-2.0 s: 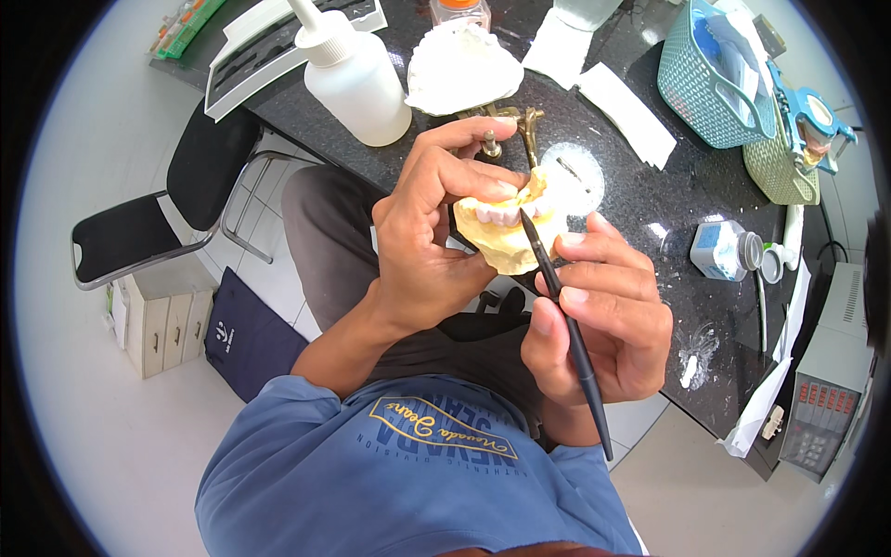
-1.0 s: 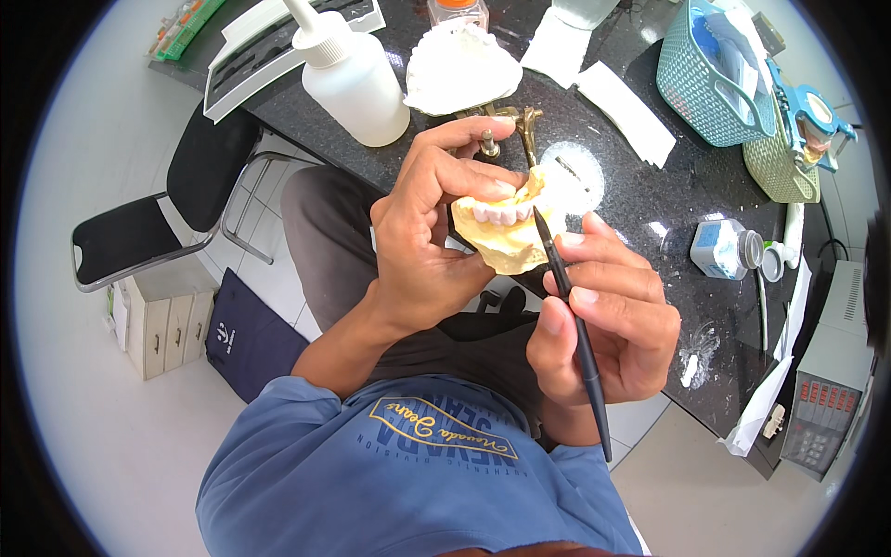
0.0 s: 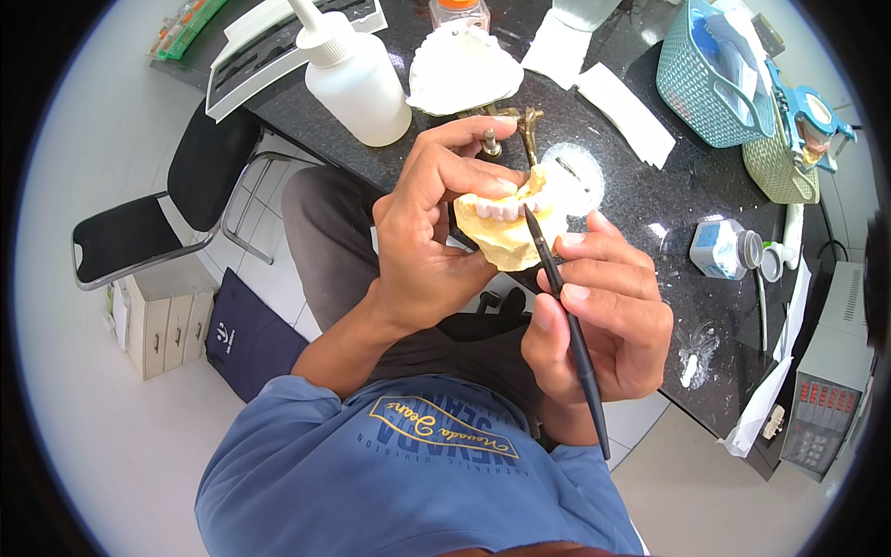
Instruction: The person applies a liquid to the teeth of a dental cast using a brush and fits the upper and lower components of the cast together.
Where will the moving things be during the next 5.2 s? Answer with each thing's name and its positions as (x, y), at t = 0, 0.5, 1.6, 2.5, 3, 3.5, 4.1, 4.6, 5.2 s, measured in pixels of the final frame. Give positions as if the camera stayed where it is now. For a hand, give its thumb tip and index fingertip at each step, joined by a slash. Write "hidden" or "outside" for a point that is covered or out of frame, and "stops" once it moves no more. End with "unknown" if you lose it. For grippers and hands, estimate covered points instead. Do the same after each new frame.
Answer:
dental cast on brass articulator: (507, 226) (506, 224) (506, 221) (529, 214) (515, 210) (513, 208) (480, 210) (515, 211) (515, 218)
black fine-tipped brush: (575, 331) (577, 331) (581, 331) (686, 380) (632, 155) (669, 303) (616, 286) (743, 202) (695, 206)
folded white tissue: (626, 113) (626, 113) (626, 113) (626, 113) (605, 88) (639, 137) (534, 201) (622, 109) (586, 158)
left hand: (537, 233)/(509, 189) (533, 232)/(510, 189) (530, 231)/(511, 190) (551, 225)/(520, 174) (535, 243)/(504, 174) (534, 246)/(506, 169) (536, 240)/(512, 157) (533, 247)/(511, 156) (531, 253)/(507, 178)
right hand: (524, 287)/(571, 287) (516, 288)/(570, 288) (520, 283)/(575, 286) (684, 297)/(688, 254) (611, 115)/(632, 110) (640, 179)/(641, 132) (564, 229)/(535, 176) (661, 65)/(648, 76) (588, 129)/(581, 139)

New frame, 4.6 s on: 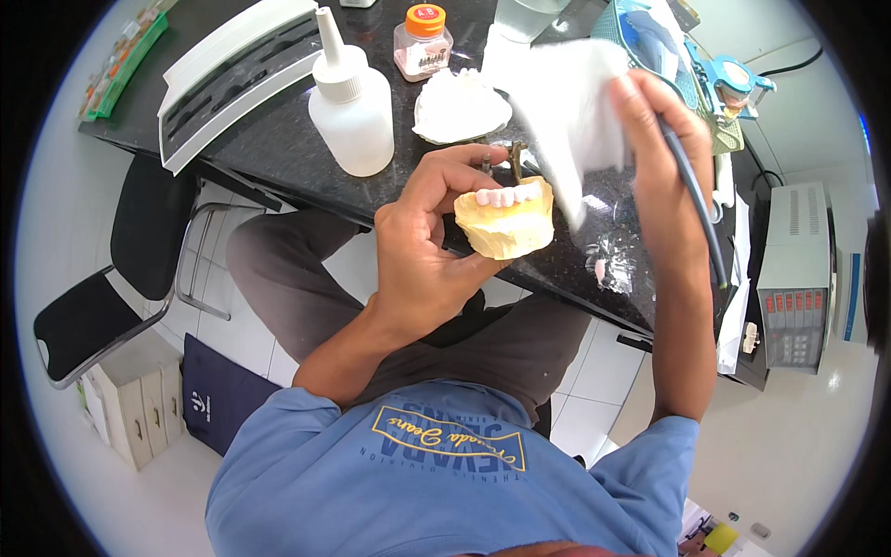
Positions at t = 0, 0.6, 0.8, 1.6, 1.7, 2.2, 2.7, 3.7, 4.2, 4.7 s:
black fine-tipped brush: (686, 174) (656, 187) (650, 195) (659, 178) (703, 147) (741, 74) outside (721, 264) (687, 312) (671, 306)
folded white tissue: (571, 111) (544, 157) (511, 164) (539, 142) (575, 99) (597, 125) stops
left hand: (522, 241)/(494, 169) (522, 247)/(494, 188) (521, 247)/(495, 174) (522, 243)/(497, 173) (521, 245)/(500, 184) (516, 244)/(502, 187) (510, 242)/(504, 181) (529, 232)/(510, 172) (536, 224)/(520, 156) (536, 223)/(520, 158)
right hand: (617, 83)/(601, 87) (572, 143)/(557, 148) (569, 168)/(534, 155) (563, 147)/(533, 132) (629, 79)/(621, 81) outside outside (710, 244)/(696, 208) (664, 291)/(662, 286) (640, 288)/(646, 282)

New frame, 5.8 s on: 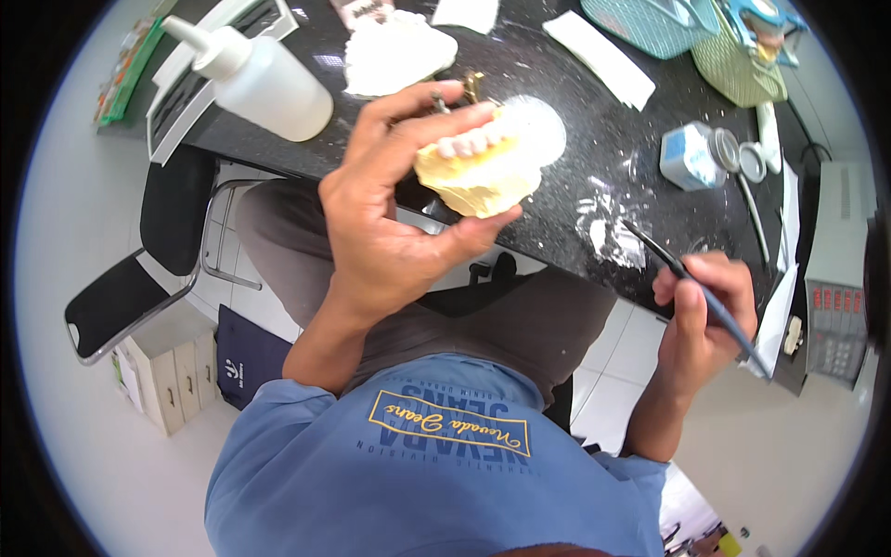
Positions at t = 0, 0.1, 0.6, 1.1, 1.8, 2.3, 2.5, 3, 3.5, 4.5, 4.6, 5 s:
dental cast on brass articulator: (476, 166) (484, 165) (501, 167) (505, 169) (501, 169) (500, 168) (502, 168) (492, 165) (457, 162) stops
black fine-tipped brush: (700, 291) (701, 301) (582, 269) (580, 265) (577, 264) (575, 263) (579, 264) (702, 148) (652, 109) (634, 96) stops
left hand: (506, 208)/(472, 111) (506, 208)/(474, 110) (523, 212)/(491, 113) (528, 212)/(499, 109) (518, 209)/(500, 107) (517, 208)/(498, 107) (526, 215)/(497, 115) (516, 239)/(448, 102) (476, 250)/(396, 72) (479, 230)/(409, 78) (478, 236)/(399, 68) unknown
right hand: (680, 280)/(692, 260) (687, 305)/(704, 271) (544, 265)/(598, 243) (542, 256)/(593, 233) (545, 254)/(591, 238) (538, 248)/(584, 232) (540, 252)/(587, 232) (710, 145)/(687, 94) (620, 100)/(598, 91) (597, 79)/(579, 85) stops

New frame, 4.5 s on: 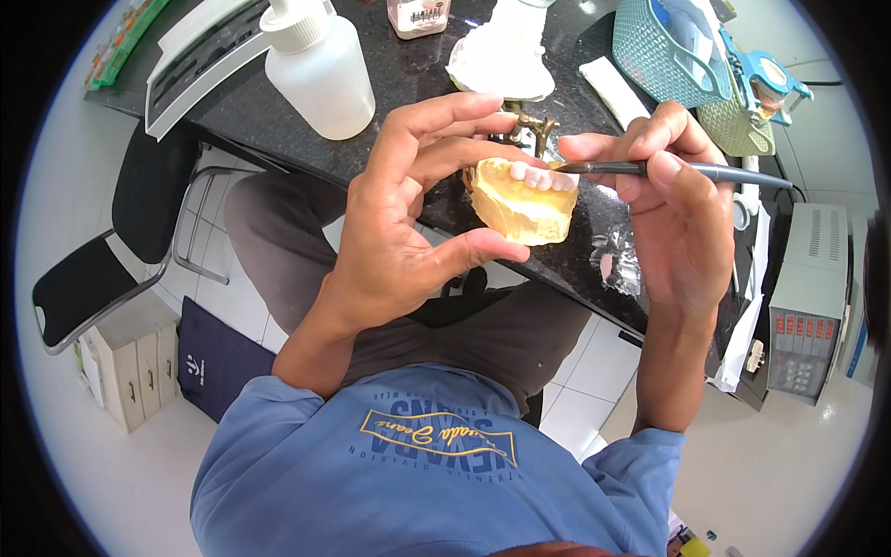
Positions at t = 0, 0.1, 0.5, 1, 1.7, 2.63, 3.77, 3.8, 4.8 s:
black fine-tipped brush: (678, 170) (676, 170) (677, 170) (676, 172) (674, 171) (671, 166) (697, 324) (695, 324) (681, 338)
right hand: (655, 150)/(633, 147) (653, 151)/(632, 148) (658, 152)/(633, 150) (653, 155)/(631, 156) (652, 154)/(631, 151) (649, 149)/(630, 148) (706, 296)/(673, 261) (703, 293)/(670, 260) (676, 265)/(660, 247)

